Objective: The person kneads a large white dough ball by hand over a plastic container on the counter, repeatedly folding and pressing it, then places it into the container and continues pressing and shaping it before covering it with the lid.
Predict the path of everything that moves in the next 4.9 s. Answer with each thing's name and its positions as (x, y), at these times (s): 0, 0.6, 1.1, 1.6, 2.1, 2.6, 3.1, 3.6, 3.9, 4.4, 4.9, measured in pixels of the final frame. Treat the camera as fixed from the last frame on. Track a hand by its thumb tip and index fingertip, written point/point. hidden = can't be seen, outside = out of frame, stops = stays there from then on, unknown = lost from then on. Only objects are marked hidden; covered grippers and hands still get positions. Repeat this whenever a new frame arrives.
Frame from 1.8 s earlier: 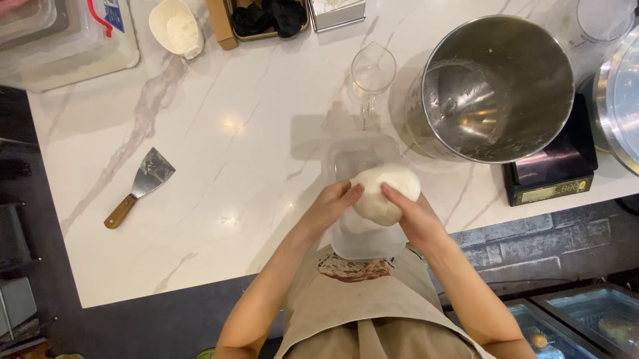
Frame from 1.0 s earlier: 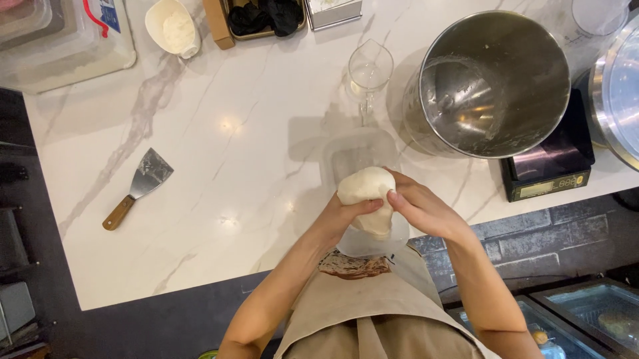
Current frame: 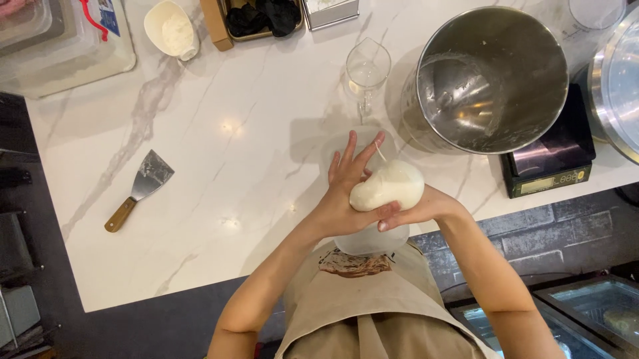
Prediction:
white dough ball: (388, 186) (369, 178) (365, 188) (359, 189) (349, 176) (352, 172) (362, 167) (364, 152) (366, 136) (362, 176) (362, 189)
left hand: (397, 211)/(382, 140) (377, 180)/(380, 167) (354, 190)/(359, 175) (377, 178)/(373, 171) (377, 196)/(378, 170) (373, 176)/(376, 163) (376, 172)/(382, 170) (378, 161)/(365, 167) (378, 156)/(361, 158) (365, 201)/(349, 169) (353, 186)/(352, 160)
right hand: (383, 230)/(359, 180) (375, 181)/(367, 159) (365, 189)/(355, 177) (386, 154)/(360, 163) (364, 177)/(359, 155) (372, 177)/(365, 158) (385, 180)/(376, 172) (385, 163)/(378, 159) (389, 151)/(383, 147) (365, 185)/(359, 186) (356, 179)/(355, 185)

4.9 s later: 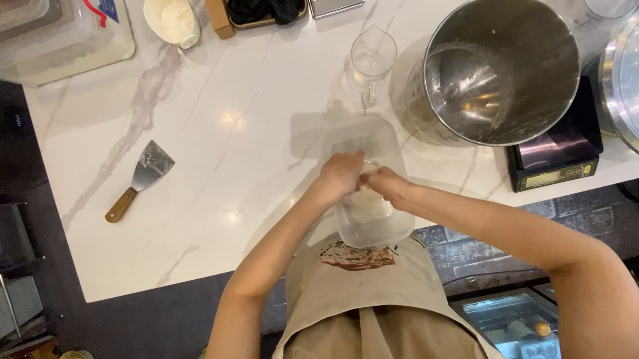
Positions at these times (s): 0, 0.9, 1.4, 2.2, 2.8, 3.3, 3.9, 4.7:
left hand: (356, 185)/(356, 158) (340, 156)/(344, 146) (359, 199)/(363, 184) (348, 66)/(352, 58) (347, 55)/(357, 49) (382, 75)/(389, 76) (392, 72)/(390, 70) (344, 107)/(349, 80)
right hand: (360, 178)/(358, 184) (404, 204)/(391, 200) (410, 168)/(403, 159) (367, 78)/(367, 76) (373, 74)/(371, 67) (393, 81)/(419, 41) (391, 63)/(409, 37) (403, 134)/(390, 114)

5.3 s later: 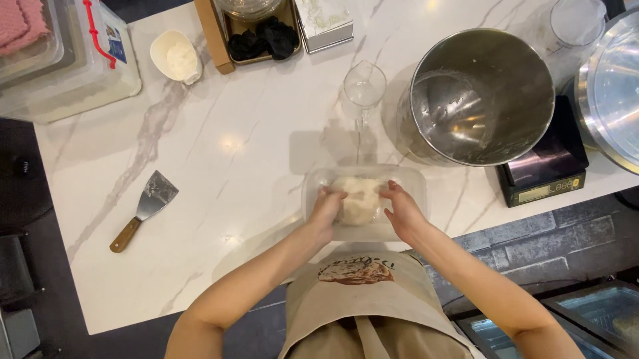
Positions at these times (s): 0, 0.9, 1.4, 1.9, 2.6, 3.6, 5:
white dough ball: (358, 199) (360, 198) (362, 200) (368, 201) stops
left hand: (345, 195)/(335, 187) (362, 186)/(357, 194) (375, 203)/(365, 202) (376, 206)/(375, 195) (368, 186)/(375, 199) (369, 241)/(368, 188) (381, 214)/(379, 196)
right hand: (383, 193)/(390, 181) (365, 185)/(366, 191) (370, 184)/(368, 193) (373, 193)/(371, 194) (364, 221)/(361, 200) (371, 196)/(365, 189) (396, 219)/(382, 201)

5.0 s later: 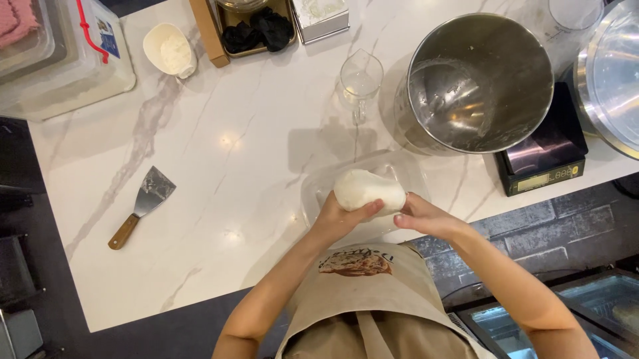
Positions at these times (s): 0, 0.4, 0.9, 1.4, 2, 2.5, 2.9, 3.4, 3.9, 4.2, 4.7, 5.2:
left hand: (380, 208)/(378, 190) (394, 219)/(374, 186) (358, 219)/(363, 207) (356, 219)/(372, 200) (367, 193)/(369, 184) (346, 172)/(372, 177) (348, 168)/(362, 189) (355, 177)/(363, 164) (349, 150)/(390, 170) (348, 155)/(380, 167) (356, 172)/(368, 171) (358, 161)/(371, 165)
right hand: (396, 212)/(381, 195) (371, 227)/(363, 190) (369, 218)/(366, 194) (363, 226)/(369, 197) (380, 194)/(374, 181) (369, 231)/(356, 195) (365, 212)/(357, 188) (370, 182)/(363, 176) (372, 188)/(360, 175) (374, 173)/(364, 171) (388, 182)/(375, 177) (396, 210)/(366, 220)

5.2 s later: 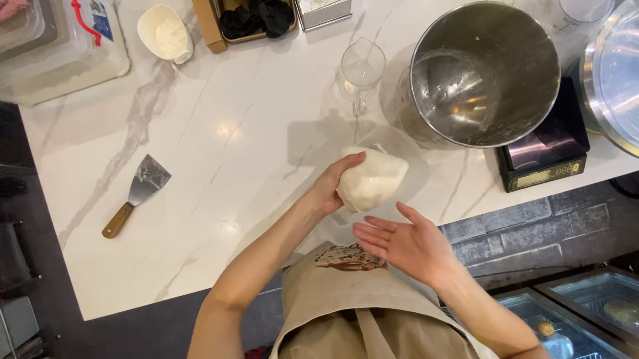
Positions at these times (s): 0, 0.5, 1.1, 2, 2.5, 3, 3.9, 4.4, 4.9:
white dough ball: (371, 178) (379, 178) (376, 174) (373, 184) (369, 186) (378, 185) (381, 170) (390, 174) (396, 172)
left hand: (360, 154)/(373, 159) (365, 154)/(380, 157) (371, 160)/(383, 145) (364, 152)/(379, 160) (378, 149)/(352, 163) (353, 167)/(376, 175) (378, 165)/(384, 172) (384, 166)/(386, 180) (362, 174)/(359, 154)
right hand: (398, 204)/(367, 214) (378, 183)/(367, 176) (385, 198)/(374, 187) (412, 142)/(386, 145) (372, 192)/(359, 177) (372, 203)/(369, 181) (374, 191)/(373, 168) (391, 178)/(367, 159) (409, 152)/(389, 150)

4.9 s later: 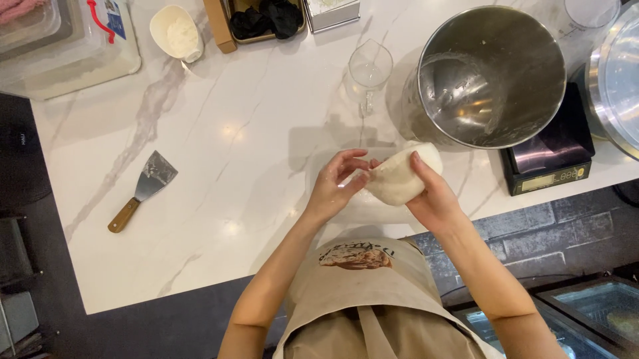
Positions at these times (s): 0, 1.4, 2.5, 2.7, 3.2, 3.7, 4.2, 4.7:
white dough ball: (403, 175) (386, 186) (394, 193) (391, 195) (382, 206) (369, 183) (376, 185) (376, 190)
left hand: (370, 176)/(367, 156) (385, 173)/(391, 186) (396, 198)/(390, 193) (394, 194)/(381, 185) (386, 212)/(389, 162) (384, 178)/(379, 154) (373, 166)/(371, 157) (382, 183)/(367, 163)
right hand: (417, 155)/(396, 153) (415, 160)/(414, 186) (425, 161)/(381, 162) (404, 172)/(384, 164) (388, 180)/(370, 179) (406, 162)/(370, 184) (384, 182)/(394, 155) (416, 161)/(388, 168)

